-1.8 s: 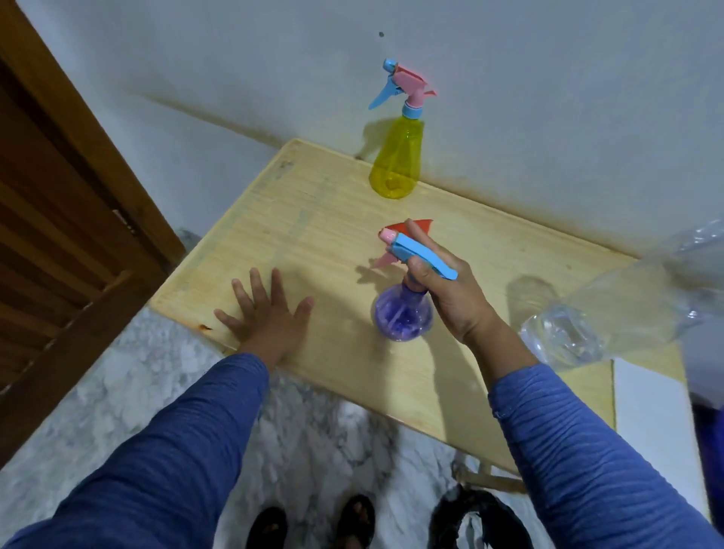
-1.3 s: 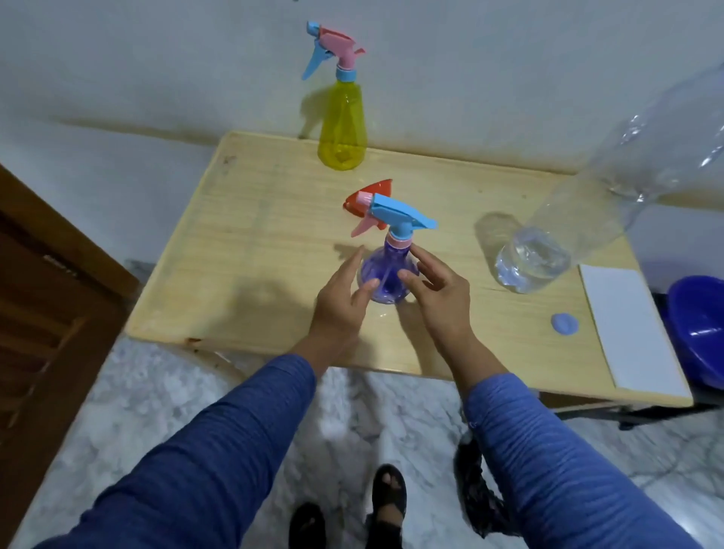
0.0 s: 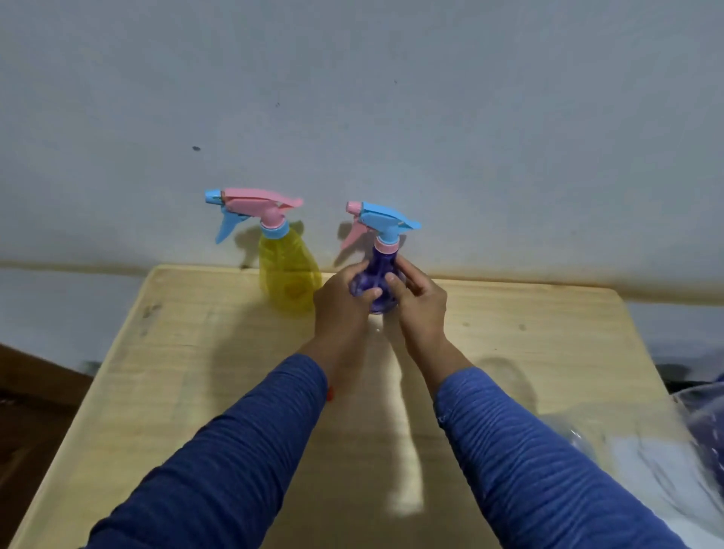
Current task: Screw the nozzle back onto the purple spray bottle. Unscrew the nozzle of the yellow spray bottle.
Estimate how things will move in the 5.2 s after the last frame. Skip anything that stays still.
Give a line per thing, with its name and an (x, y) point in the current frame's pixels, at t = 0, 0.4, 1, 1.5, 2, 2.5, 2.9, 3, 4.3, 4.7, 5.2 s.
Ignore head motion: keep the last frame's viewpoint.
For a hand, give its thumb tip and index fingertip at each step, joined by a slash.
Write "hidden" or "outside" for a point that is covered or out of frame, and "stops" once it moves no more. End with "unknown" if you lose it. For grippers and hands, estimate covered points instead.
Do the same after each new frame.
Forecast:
yellow spray bottle: (288, 273) (288, 273) (286, 270) (286, 265) (261, 271) (395, 464) (390, 481) (390, 483) (396, 490) (394, 485) (395, 493)
pink spray nozzle with blue trigger: (259, 207) (259, 207) (260, 206) (262, 193) (206, 159) (402, 436) (396, 463) (394, 458) outside (385, 543) (391, 534)
left hand: (377, 290)/(374, 261) (376, 294)/(365, 267) (275, 291)/(257, 270) (278, 285)/(251, 240) (249, 305)/(203, 233) (400, 519)/(351, 453) outside/(356, 467) outside/(359, 465) (408, 547)/(364, 470) (409, 541)/(363, 467) outside/(365, 477)
right hand: (388, 281)/(395, 257) (383, 283)/(400, 257) (289, 285)/(307, 254) (277, 269)/(301, 234) (238, 281)/(263, 230) (399, 514)/(438, 457) outside/(480, 497) outside/(458, 498) outside/(387, 478) (403, 536)/(388, 472) (400, 536)/(390, 466)

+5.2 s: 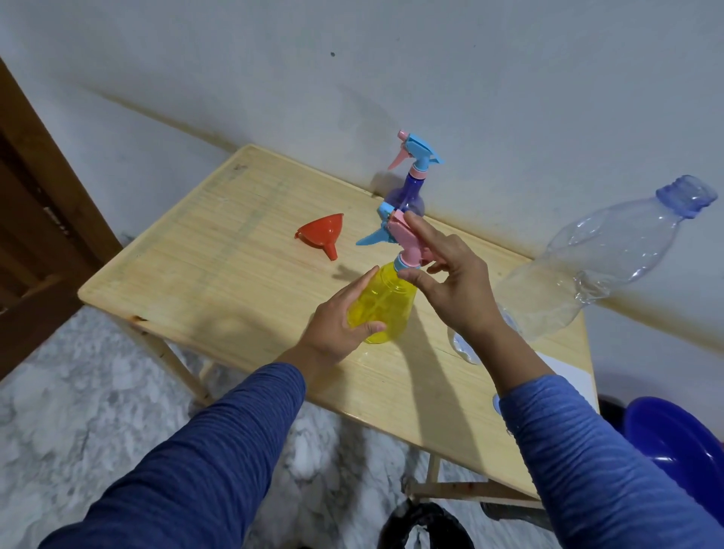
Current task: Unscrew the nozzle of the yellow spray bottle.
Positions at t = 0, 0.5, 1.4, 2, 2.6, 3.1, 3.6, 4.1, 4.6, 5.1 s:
pink spray nozzle with blue trigger: (404, 232) (404, 239) (416, 255) (402, 242) (403, 236) (403, 235) (406, 231) (409, 229) (413, 221) (483, 92)
right hand: (397, 271)/(412, 210) (395, 272)/(408, 211) (401, 267)/(409, 205) (399, 269)/(406, 216) (399, 265)/(403, 214) (403, 271)/(406, 213) (402, 270)/(407, 213) (398, 275)/(407, 209) (407, 261)/(414, 200) (471, 129)/(497, 69)

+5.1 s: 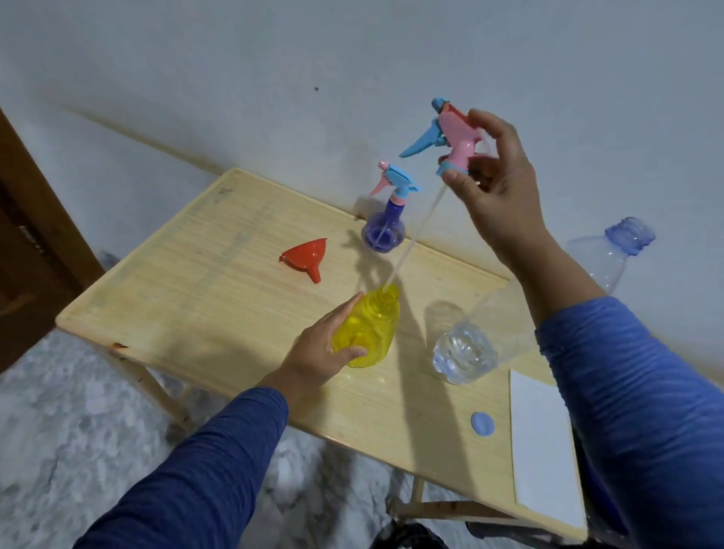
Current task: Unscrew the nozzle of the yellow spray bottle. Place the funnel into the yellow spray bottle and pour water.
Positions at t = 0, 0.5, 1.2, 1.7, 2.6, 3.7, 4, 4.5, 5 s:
pink spray nozzle with blue trigger: (455, 132) (429, 227) (400, 262) (386, 273) stops
red plastic funnel: (307, 257) (307, 257) (307, 257) (308, 257) (406, 213) (398, 275) stops
large clear plastic water bottle: (520, 311) (520, 311) (520, 311) (520, 311) (520, 311) (520, 311) (547, 306) (515, 308) (523, 392)
right hand: (443, 171)/(465, 119) (413, 245)/(437, 224) (383, 259)/(400, 242) (317, 255)/(314, 232) (426, 227)/(435, 202) (510, 319)/(588, 302) (507, 292)/(618, 272) (488, 290)/(580, 226) (493, 366)/(489, 246)

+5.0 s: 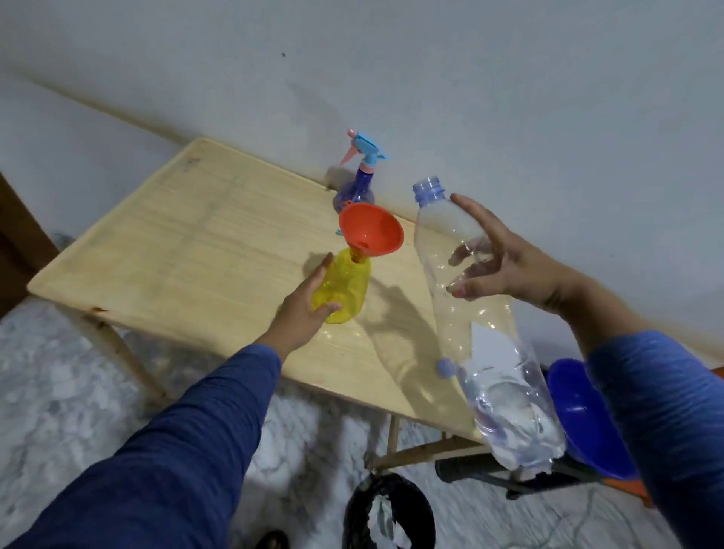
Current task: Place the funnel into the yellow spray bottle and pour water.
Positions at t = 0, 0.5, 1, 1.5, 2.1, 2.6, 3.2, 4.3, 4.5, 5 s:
large clear plastic water bottle: (475, 317) (514, 341) (536, 336) (537, 333) (538, 326) (544, 325) (485, 282) (468, 238) (479, 228) (479, 228)
right hand: (451, 299)/(448, 197) (462, 307)/(432, 215) (469, 303)/(430, 221) (467, 301)/(427, 221) (467, 300)/(421, 221) (475, 300)/(425, 221) (465, 269)/(486, 170) (463, 249)/(533, 205) (483, 244)/(551, 215) (374, 259)/(384, 234)

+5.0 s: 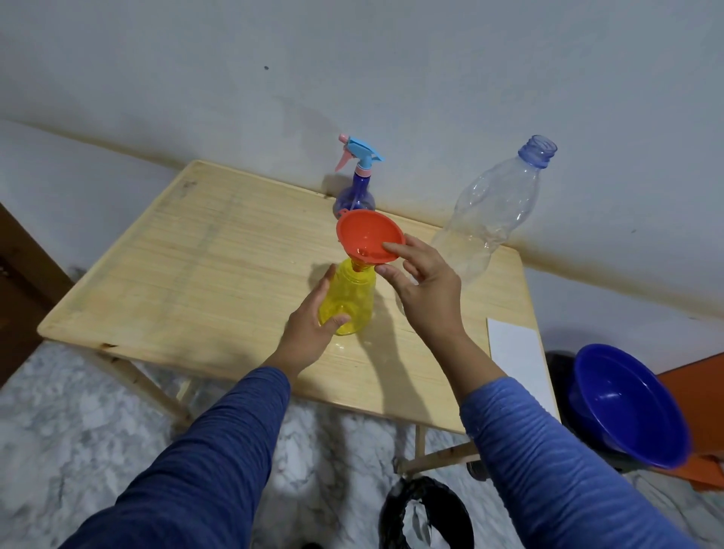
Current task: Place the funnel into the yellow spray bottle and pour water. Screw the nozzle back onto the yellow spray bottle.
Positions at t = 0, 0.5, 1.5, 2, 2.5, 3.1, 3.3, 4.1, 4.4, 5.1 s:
pink spray nozzle with blue trigger: hidden (362, 234) (362, 234) (366, 215) (368, 205) (380, 219) (379, 207) (436, 67) (464, 15) (443, 71)
red plastic funnel: (369, 237) (373, 227) (361, 186) (308, 234) stops
right hand: (376, 267)/(384, 240) (386, 248)/(393, 223) (390, 183)/(381, 176) (326, 223)/(321, 224) (349, 219)/(371, 197) (363, 243)/(385, 234) (365, 237)/(386, 223) (403, 150)/(433, 118) (414, 130)/(446, 83) (404, 161)/(436, 113)

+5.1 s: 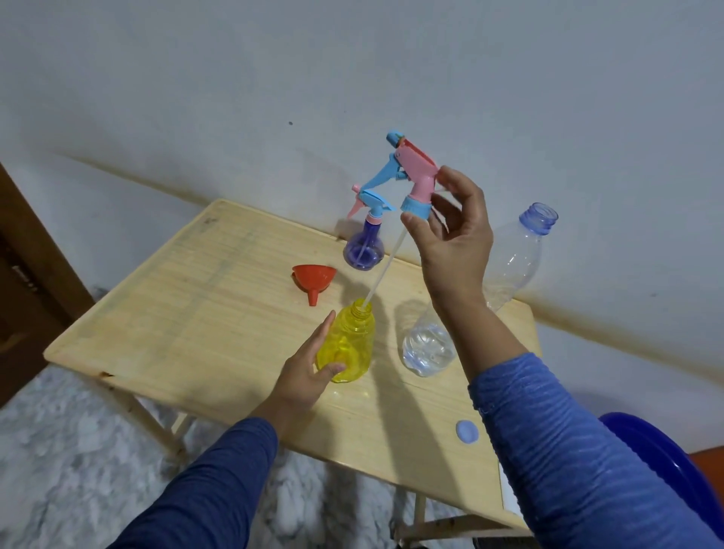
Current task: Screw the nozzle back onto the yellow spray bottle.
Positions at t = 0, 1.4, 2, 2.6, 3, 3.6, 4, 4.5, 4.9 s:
pink spray nozzle with blue trigger: (414, 164) (359, 275) (356, 276) (356, 278) (353, 278) (353, 277) (355, 277) stops
right hand: (405, 218)/(437, 177) (352, 305)/(361, 258) (354, 309)/(351, 259) (351, 306)/(351, 261) (349, 306)/(351, 261) (343, 308)/(349, 260) (344, 309)/(353, 261) (351, 309)/(355, 260) (352, 310)/(354, 257)

